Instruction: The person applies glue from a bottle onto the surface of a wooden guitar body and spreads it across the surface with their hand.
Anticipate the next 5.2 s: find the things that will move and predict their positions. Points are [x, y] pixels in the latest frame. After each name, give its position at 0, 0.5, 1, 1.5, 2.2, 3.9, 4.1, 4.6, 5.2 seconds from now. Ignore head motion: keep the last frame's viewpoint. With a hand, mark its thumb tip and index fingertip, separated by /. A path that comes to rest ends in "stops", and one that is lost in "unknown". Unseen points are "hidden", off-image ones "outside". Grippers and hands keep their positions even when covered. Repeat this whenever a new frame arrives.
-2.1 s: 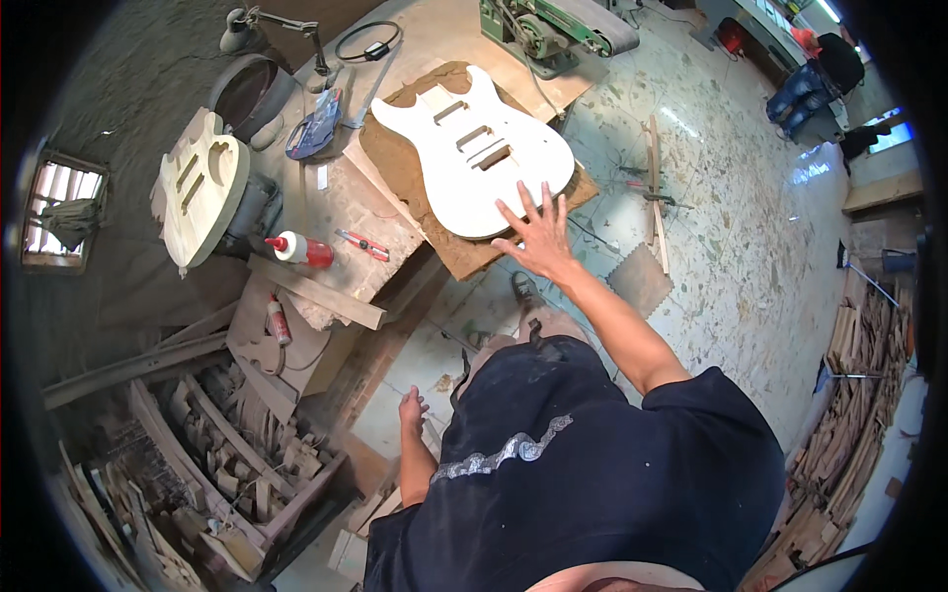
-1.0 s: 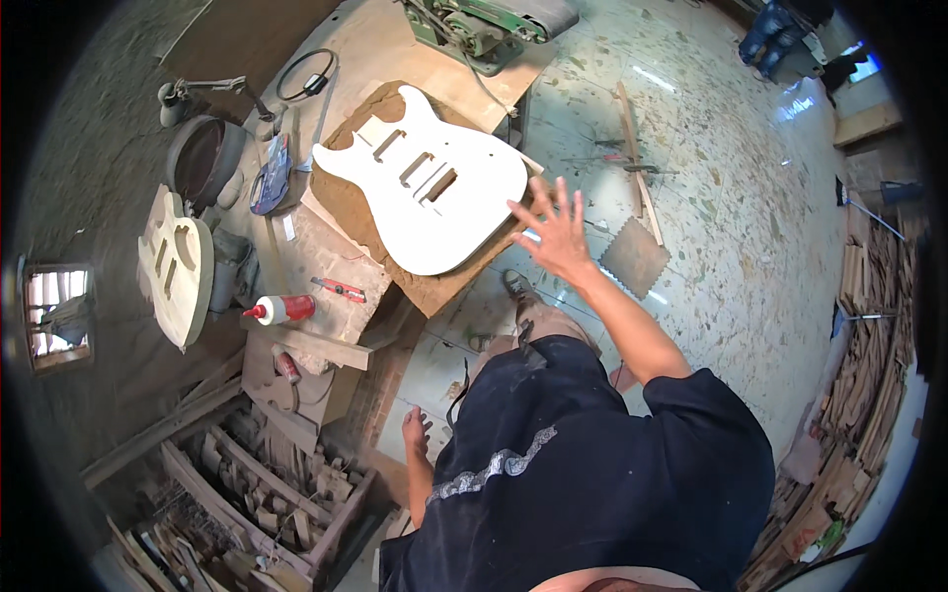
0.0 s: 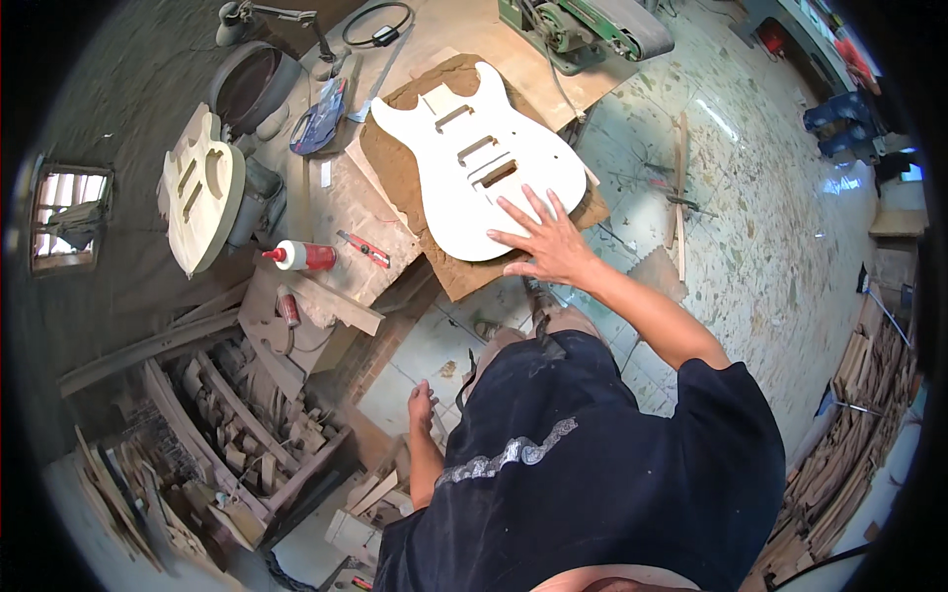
left hand: [423, 378]/[426, 383] [427, 386]/[431, 391] [429, 392]/[434, 396] [429, 386]/[432, 390] [428, 377]/[432, 384] [437, 386]/[441, 392] [440, 388]/[444, 394] [443, 389]/[446, 395] [438, 397]/[442, 402]
right hand: [507, 268]/[491, 227] [484, 283]/[465, 245] [462, 271]/[443, 230] [500, 295]/[493, 252] [515, 253]/[517, 210] [456, 195]/[449, 152] [467, 176]/[464, 136] [471, 173]/[466, 138] [524, 162]/[530, 123]

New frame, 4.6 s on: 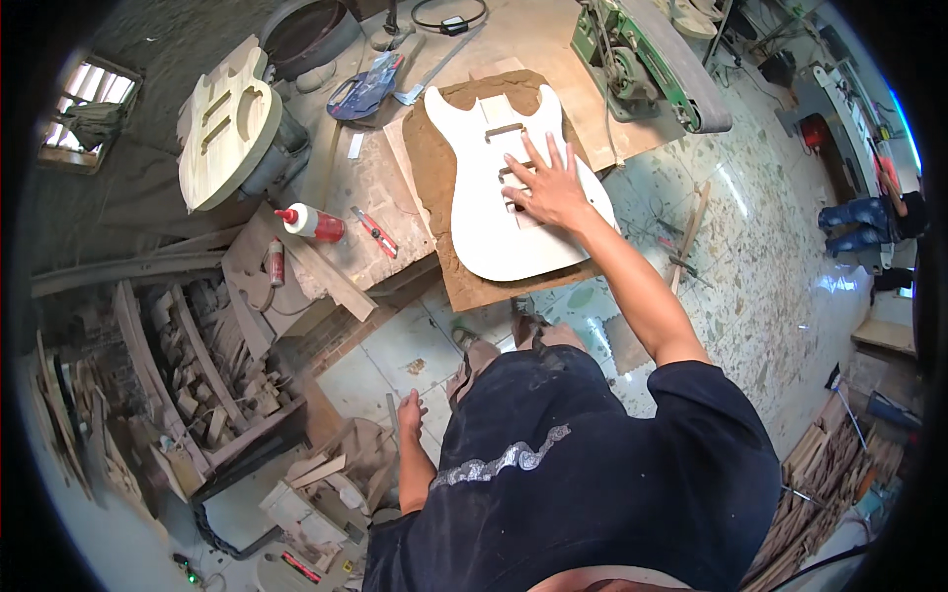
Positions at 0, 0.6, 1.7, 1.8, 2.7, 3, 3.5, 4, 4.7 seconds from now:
right hand: [506, 192]/[509, 156] [559, 197]/[574, 160] [504, 225]/[509, 186] [502, 226]/[506, 188] [558, 216]/[565, 176] [536, 220]/[536, 178] [536, 195]/[539, 156] [515, 157]/[518, 124] [505, 138]/[515, 104]

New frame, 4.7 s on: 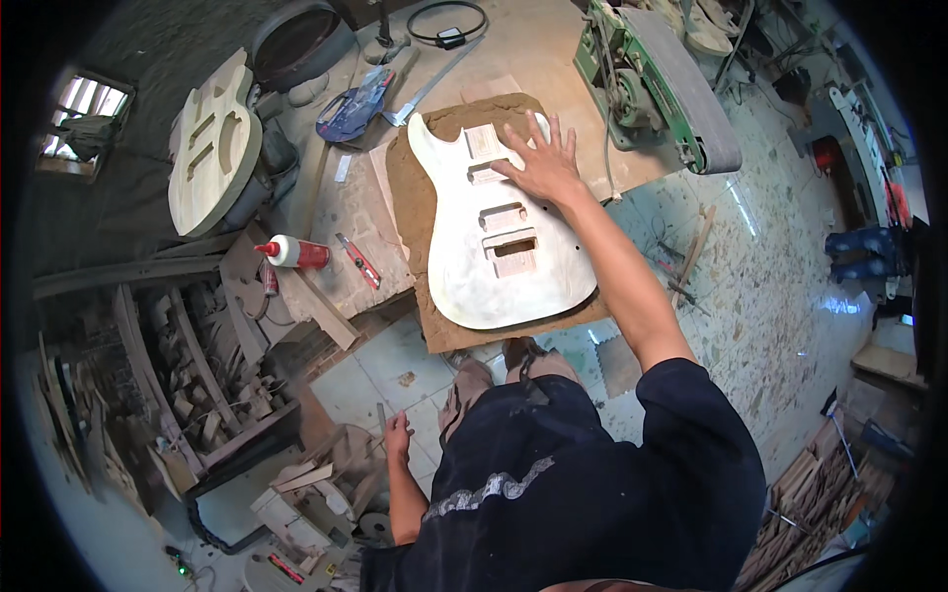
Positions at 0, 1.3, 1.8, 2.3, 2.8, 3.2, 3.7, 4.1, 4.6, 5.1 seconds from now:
left hand: [401, 410]/[402, 414] [399, 413]/[401, 418] [401, 417]/[403, 423] [402, 419]/[403, 425] [397, 417]/[397, 420] [399, 417]/[397, 424] [389, 382]/[391, 386] [403, 409]/[403, 416] [395, 378]/[394, 380] [386, 381]/[385, 386]
right hand: [494, 170]/[508, 130] [514, 175]/[529, 131] [546, 156]/[554, 124] [543, 147]/[539, 118] [565, 115]/[560, 102] [627, 249]/[610, 215] [595, 250]/[594, 218] [602, 298]/[612, 250] [553, 317]/[579, 280] [559, 317]/[592, 285]

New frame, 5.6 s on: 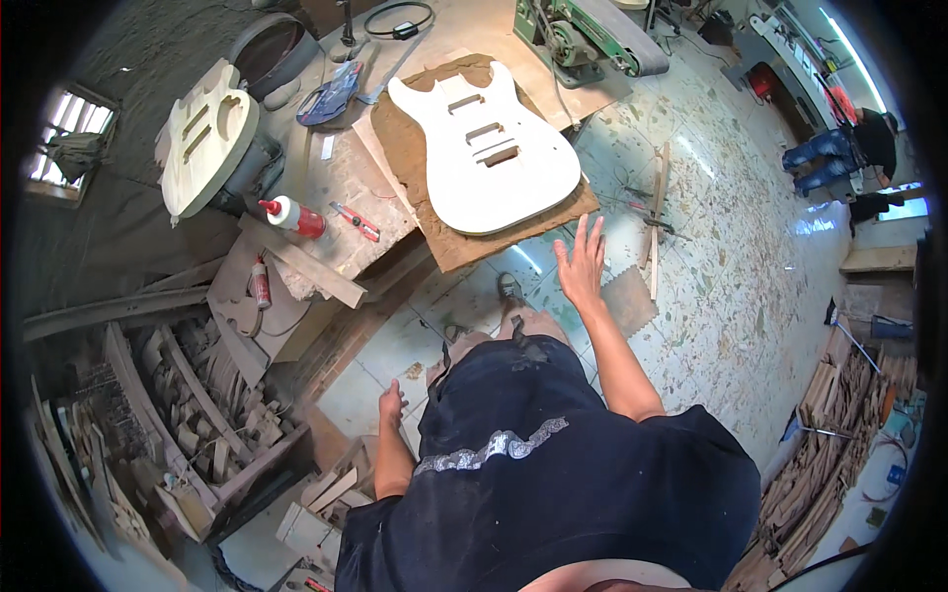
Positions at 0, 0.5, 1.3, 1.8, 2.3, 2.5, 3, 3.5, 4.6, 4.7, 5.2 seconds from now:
left hand: [395, 375]/[396, 385] [390, 384]/[392, 391] [389, 387]/[394, 393] [388, 384]/[391, 389] [381, 375]/[381, 380] [383, 377]/[385, 383] [385, 385]/[387, 390] [387, 387]/[389, 390] [370, 435]/[372, 440] [352, 417]/[357, 419] [364, 424]/[367, 428]
right hand: [557, 240]/[585, 214] [504, 255]/[513, 218] [438, 252]/[438, 212] [464, 292]/[462, 250] [475, 298]/[470, 251] [485, 303]/[474, 260] [453, 291]/[457, 270] [427, 307]/[415, 284] [380, 261]/[384, 259] [377, 267]/[381, 263] [384, 267]/[397, 254]

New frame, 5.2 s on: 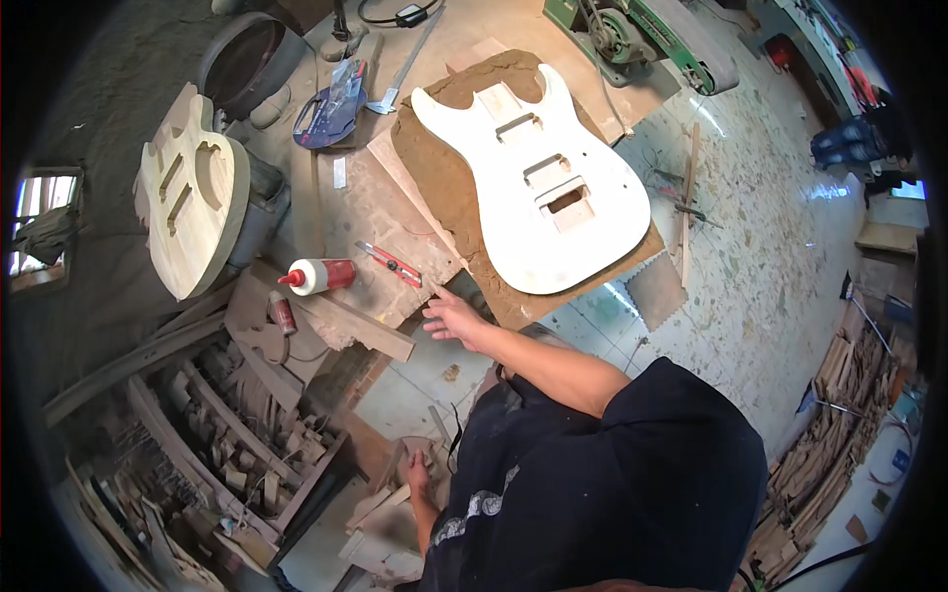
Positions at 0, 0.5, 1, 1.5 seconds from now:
left hand: [417, 447]/[417, 446] [403, 425]/[405, 424] [401, 422]/[404, 424] [419, 435]/[427, 437]
right hand: [429, 310]/[437, 286] [421, 306]/[421, 296] [408, 325]/[401, 306] [409, 358]/[399, 347]

